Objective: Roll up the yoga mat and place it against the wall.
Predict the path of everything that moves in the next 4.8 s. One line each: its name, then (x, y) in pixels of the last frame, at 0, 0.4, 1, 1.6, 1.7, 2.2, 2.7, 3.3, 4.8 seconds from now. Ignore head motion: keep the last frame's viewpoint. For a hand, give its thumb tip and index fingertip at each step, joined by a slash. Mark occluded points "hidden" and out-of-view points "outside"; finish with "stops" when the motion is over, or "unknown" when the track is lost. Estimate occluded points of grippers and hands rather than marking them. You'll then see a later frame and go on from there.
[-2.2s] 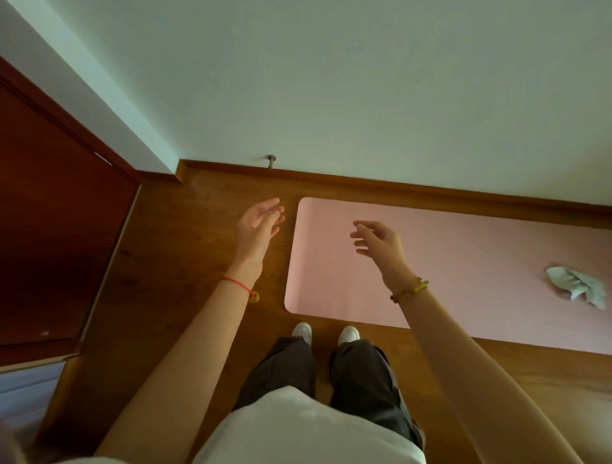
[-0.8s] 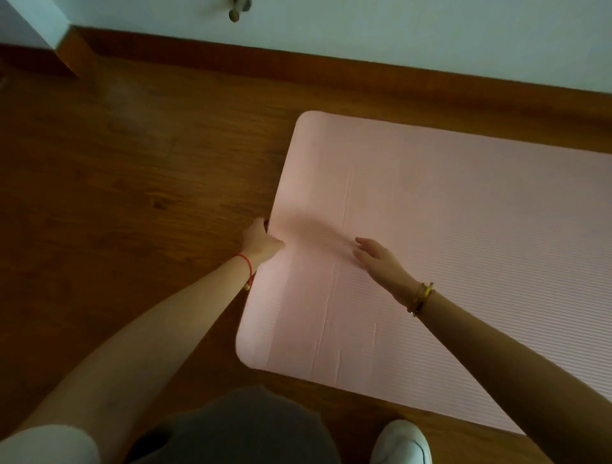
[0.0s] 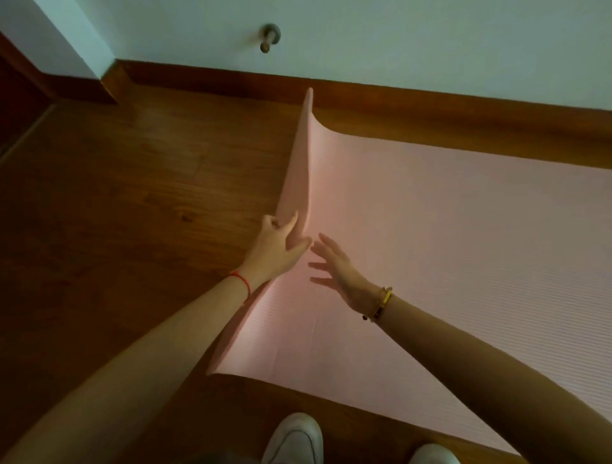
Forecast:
pink yoga mat: (430, 268) (431, 270) (442, 280) (446, 274) (425, 269) (422, 273) (447, 281) (404, 260) (406, 268)
left hand: (308, 237)/(295, 211) (308, 263)/(268, 227) (327, 258)/(318, 248) (326, 263)/(301, 231) (297, 256)/(276, 222) (341, 260)/(336, 235) (339, 265)/(318, 249) (317, 237)/(310, 220) (351, 235)/(325, 214)
right hand: (312, 243)/(318, 234) (316, 268)/(324, 239) (342, 254)/(359, 253) (348, 254)/(365, 218) (328, 253)/(335, 214) (361, 229)/(376, 234) (379, 266)/(389, 235) (353, 220)/(347, 231) (398, 242)/(428, 238)

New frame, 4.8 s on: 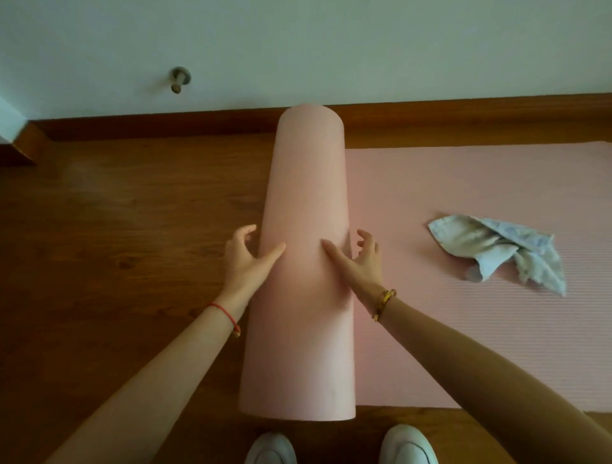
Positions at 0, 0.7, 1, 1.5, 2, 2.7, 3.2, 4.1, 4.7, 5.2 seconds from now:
pink yoga mat: (339, 263) (277, 259) (290, 260) (314, 259) (318, 259) (286, 257) (345, 256) (355, 255) (369, 259) (345, 257)
small blue and white checked towel: (502, 247) (502, 247) (502, 247) (400, 217) (195, 208) stops
left hand: (282, 244)/(257, 230) (244, 250)/(202, 231) (277, 247)/(242, 233) (275, 245)/(244, 239) (280, 241)/(263, 250) (270, 238)/(231, 235) (309, 240)/(289, 250) (321, 230)/(323, 224) (346, 250)/(317, 246) (314, 254)/(300, 236)
right hand: (325, 241)/(356, 232) (274, 250)/(283, 243) (364, 258)/(377, 222) (400, 232)/(410, 218) (308, 215)/(324, 192) (305, 233)/(307, 217) (353, 215)/(387, 218) (384, 198)/(393, 205) (381, 213)/(412, 210) (384, 227)/(395, 247)

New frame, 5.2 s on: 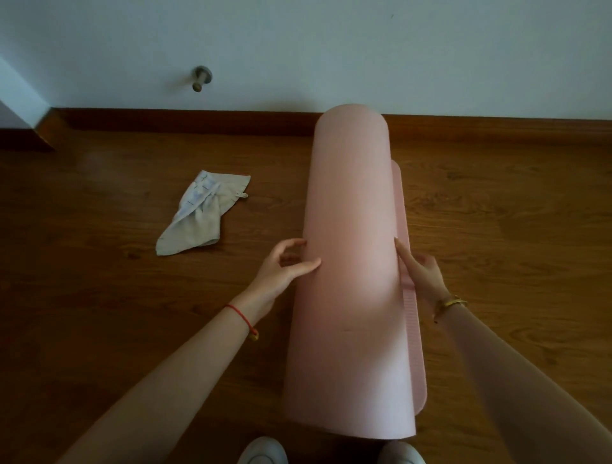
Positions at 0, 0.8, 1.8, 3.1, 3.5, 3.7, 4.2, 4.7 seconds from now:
pink yoga mat: (351, 266) (307, 222) hidden outside outside outside outside outside
left hand: (320, 261)/(307, 242) (279, 230)/(258, 201) unknown
right hand: (393, 239)/(402, 260) (336, 193)/(335, 207) unknown

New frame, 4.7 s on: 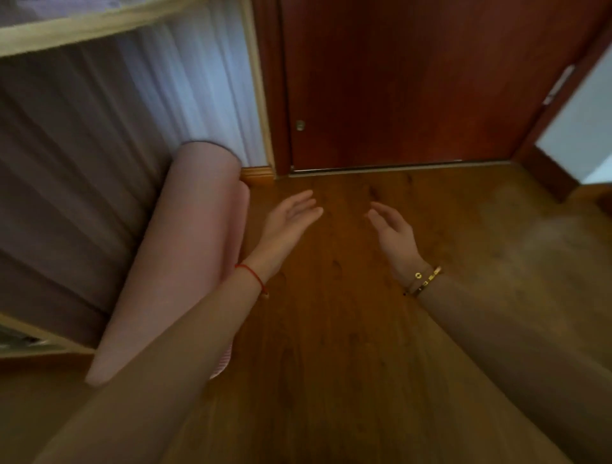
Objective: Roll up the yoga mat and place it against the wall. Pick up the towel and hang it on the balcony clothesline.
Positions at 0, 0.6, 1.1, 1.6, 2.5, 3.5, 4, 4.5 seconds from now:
left hand: (320, 210)/(313, 192) (597, 304)/(590, 285) (598, 386)/outside outside unknown
right hand: (372, 212)/(371, 204) outside outside outside unknown

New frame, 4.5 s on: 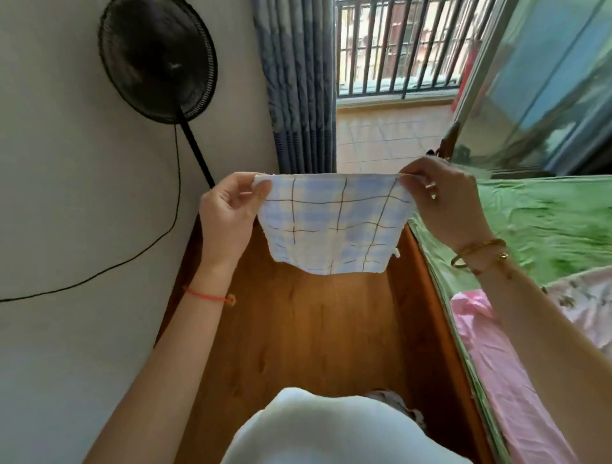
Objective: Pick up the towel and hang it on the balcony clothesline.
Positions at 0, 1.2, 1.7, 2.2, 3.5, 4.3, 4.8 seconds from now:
small blue and white checked towel: (332, 222) (397, 57) (398, 26) (416, 2) outside outside outside
left hand: (268, 182)/(266, 181) (376, 29)/(372, 35) (382, 3)/(381, 6) outside outside outside outside
right hand: (405, 175)/(403, 178) (434, 35)/(433, 37) (429, 11)/(428, 14) outside outside outside outside

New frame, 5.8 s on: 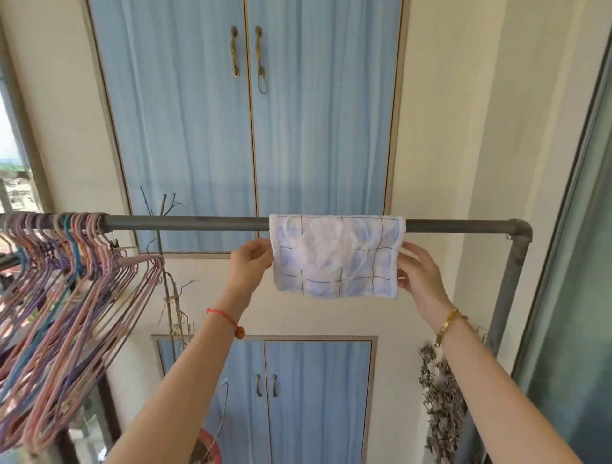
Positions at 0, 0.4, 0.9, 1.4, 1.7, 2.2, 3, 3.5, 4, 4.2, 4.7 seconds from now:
small blue and white checked towel: (337, 255) (333, 255) (330, 249) (331, 246) stops
left hand: (273, 254)/(280, 247) (267, 268)/(278, 263) (267, 280)/(271, 275) (257, 260)/(263, 260) (274, 258)/(274, 268) (274, 266)/(272, 268) (275, 256)/(273, 258) (274, 270)/(258, 267) (271, 300)/(266, 284) (265, 311)/(262, 291) outside/(204, 438)
right hand: (392, 256)/(394, 246) (396, 259)/(397, 254) (390, 272)/(384, 274) (404, 263)/(397, 263) (386, 255)/(393, 275) (384, 265)/(389, 268) (383, 253)/(375, 263) (386, 271)/(379, 280) (396, 296)/(386, 298) (396, 297)/(383, 297) outside/(408, 445)

